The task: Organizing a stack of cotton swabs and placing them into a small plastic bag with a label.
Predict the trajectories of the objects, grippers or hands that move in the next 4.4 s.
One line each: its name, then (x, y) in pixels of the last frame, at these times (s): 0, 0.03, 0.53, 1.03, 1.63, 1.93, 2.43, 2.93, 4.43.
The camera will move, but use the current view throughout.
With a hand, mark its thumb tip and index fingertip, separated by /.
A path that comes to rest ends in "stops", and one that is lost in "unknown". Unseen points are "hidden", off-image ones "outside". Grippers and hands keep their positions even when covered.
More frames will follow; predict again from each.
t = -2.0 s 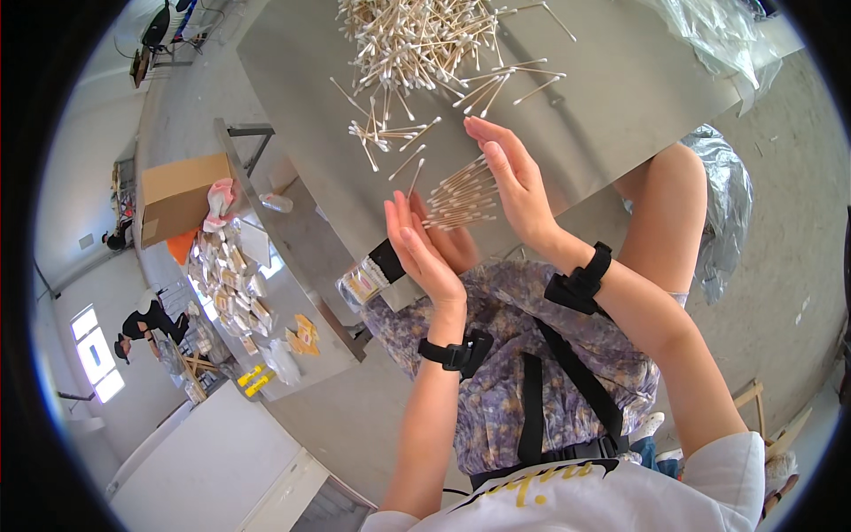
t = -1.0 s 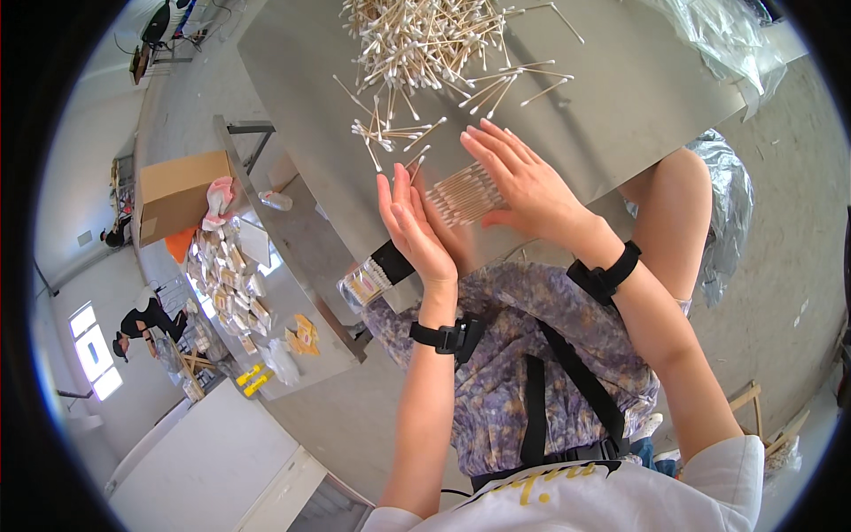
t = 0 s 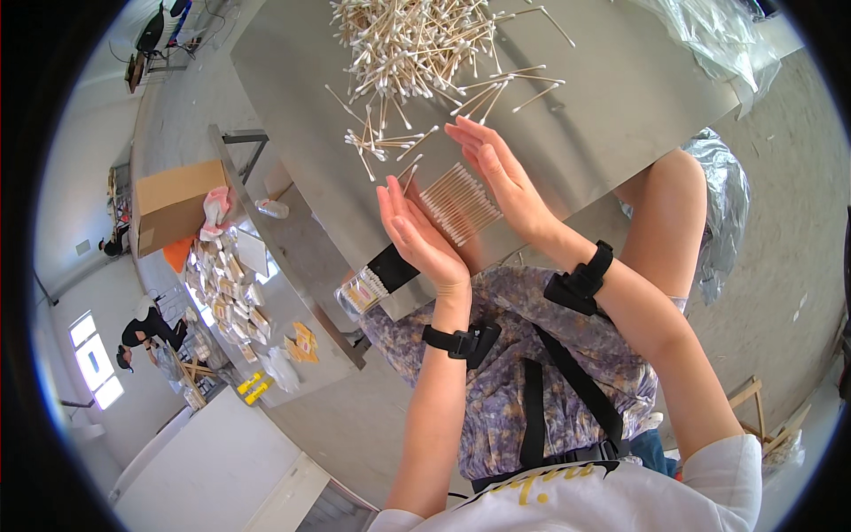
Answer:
left hand: (390, 219)/(383, 185) (389, 219)/(383, 185) (506, 217)/(439, 177) (470, 242)/(386, 215) (500, 225)/(435, 187) (500, 226)/(440, 186) (498, 220)/(433, 184) (503, 229)/(428, 193) (410, 226)/(377, 192)
right hand: (479, 149)/(457, 124) (480, 149)/(458, 123) (498, 129)/(472, 108) (484, 144)/(477, 130) (471, 206)/(477, 202) (471, 200)/(477, 197) (524, 181)/(526, 170) (744, 239)/(751, 232) (464, 204)/(474, 140)

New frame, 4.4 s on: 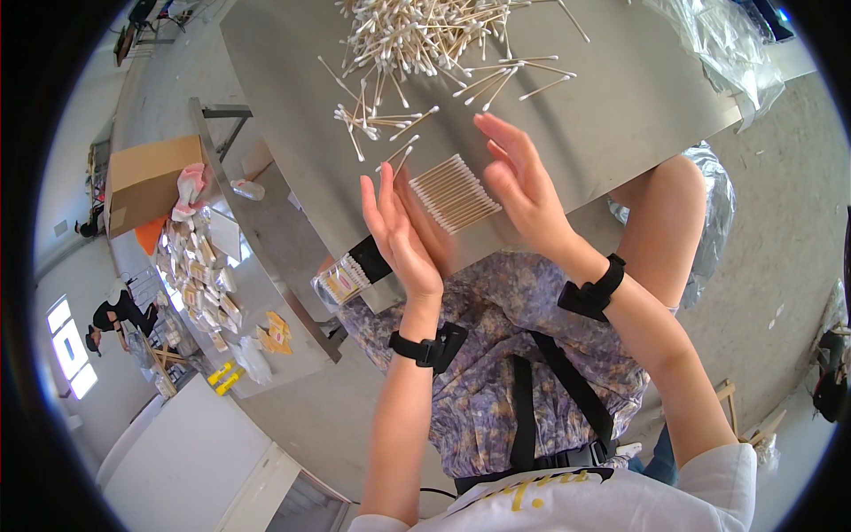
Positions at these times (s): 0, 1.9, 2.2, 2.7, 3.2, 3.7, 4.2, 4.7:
left hand: (400, 212)/(365, 173) (413, 223)/(388, 178) (484, 219)/(416, 173) (497, 213)/(429, 168) stops
right hand: (463, 191)/(477, 124) (489, 166)/(465, 129) (535, 119)/(510, 87) (503, 179)/(490, 182) (506, 191)/(502, 201) (505, 186)/(500, 196) (503, 185)/(496, 193) (508, 179)/(489, 183)

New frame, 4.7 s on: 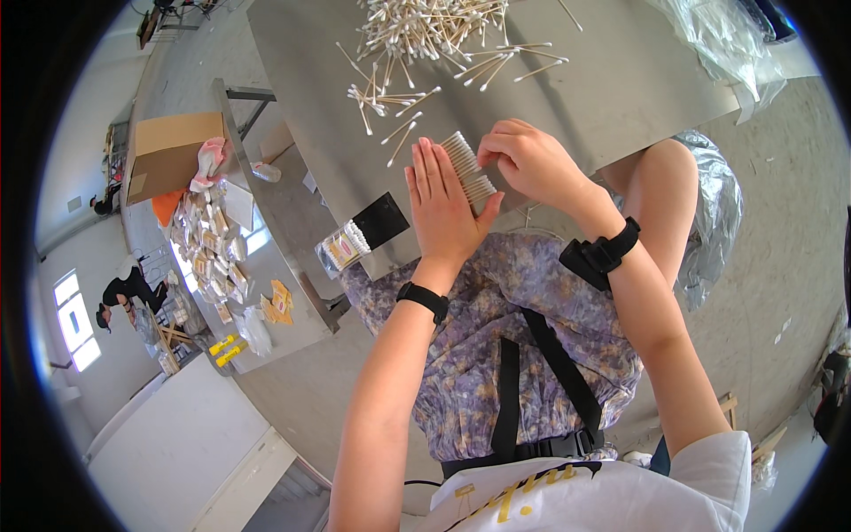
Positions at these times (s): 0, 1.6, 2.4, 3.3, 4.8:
first row of cotton swabs: hidden hidden (455, 188) (400, 211) (413, 207)
right hand: (506, 159)/(488, 161) (488, 151)/(476, 149) (479, 112)/(478, 95) (409, 178)/(384, 145) (397, 179)/(374, 150)

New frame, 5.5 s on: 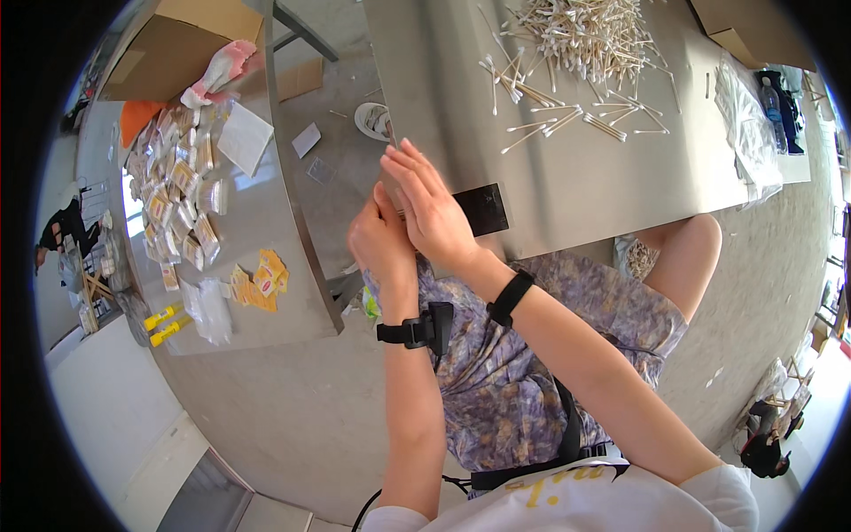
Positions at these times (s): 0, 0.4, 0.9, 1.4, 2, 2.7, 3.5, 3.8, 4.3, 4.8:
second row of cotton swabs: hidden hidden hidden hidden (523, 179) (552, 189) (550, 184) (549, 182) (545, 178) (539, 189)
left hand: (383, 187)/(389, 199) (358, 198)/(372, 224) (393, 176)/(385, 172) (494, 164)/(489, 159) (525, 185)/(525, 179) (555, 199)/(559, 190) (546, 194)/(553, 178) (545, 192)/(552, 173) (543, 193)/(547, 173) (543, 204)/(543, 167)
right hand: (403, 195)/(392, 157) (461, 193)/(445, 162) (561, 160)/(546, 120) (582, 186)/(573, 158) (598, 146)/(600, 139) (597, 142)/(591, 125) (599, 146)/(593, 136) (578, 169)/(571, 162) (594, 174)/(591, 169) (562, 180)/(552, 173)

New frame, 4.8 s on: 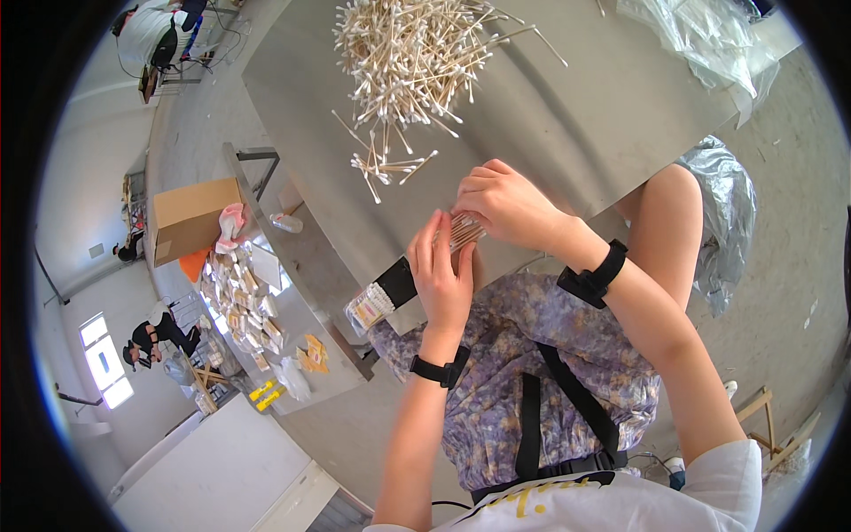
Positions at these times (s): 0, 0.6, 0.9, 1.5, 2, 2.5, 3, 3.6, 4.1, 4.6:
second row of cotton swabs: (461, 231) (451, 201) (458, 213) (455, 219) (455, 219) (453, 229) (460, 235) (451, 229) stops
left hand: (468, 244)/(446, 216) (507, 211)/(444, 175) (519, 225)/(449, 191) (457, 234)/(388, 211) (374, 248)/(373, 217) (388, 243)/(389, 206) (496, 240)/(438, 205) (480, 252)/(409, 213) (494, 253)/(417, 210) (478, 264)/(387, 226)
right hand: (475, 216)/(462, 214) (497, 176)/(480, 164) (506, 182)/(495, 178) (482, 198)/(473, 182) (480, 175)/(470, 143) (471, 192)/(453, 162) (492, 170)/(474, 147) (502, 159)/(479, 140) stops

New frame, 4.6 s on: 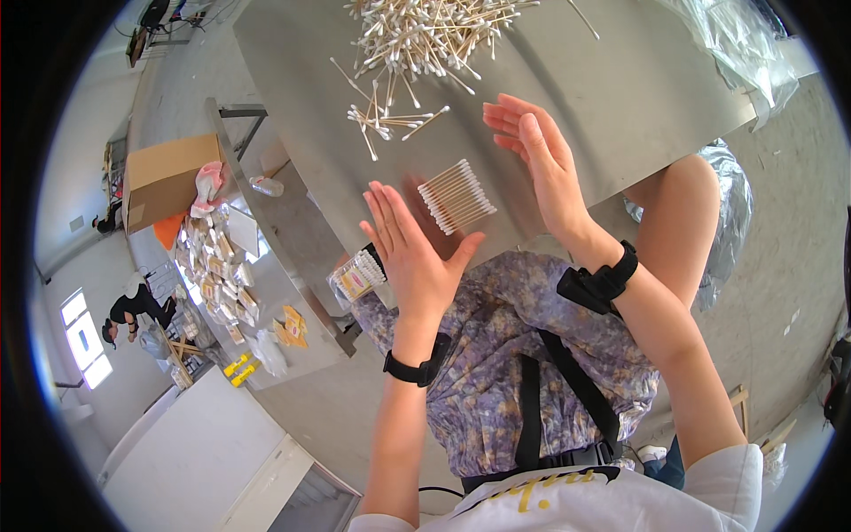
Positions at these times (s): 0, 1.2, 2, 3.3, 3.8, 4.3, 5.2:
left hand: (482, 235)/(384, 186) (510, 225)/(415, 185) unknown
right hand: (526, 115)/(498, 99) (511, 189)/(503, 195) (508, 186)/(501, 196) (504, 181)/(493, 186) (502, 178)/(490, 180) (504, 172)/(482, 172) (484, 125)/(483, 117)

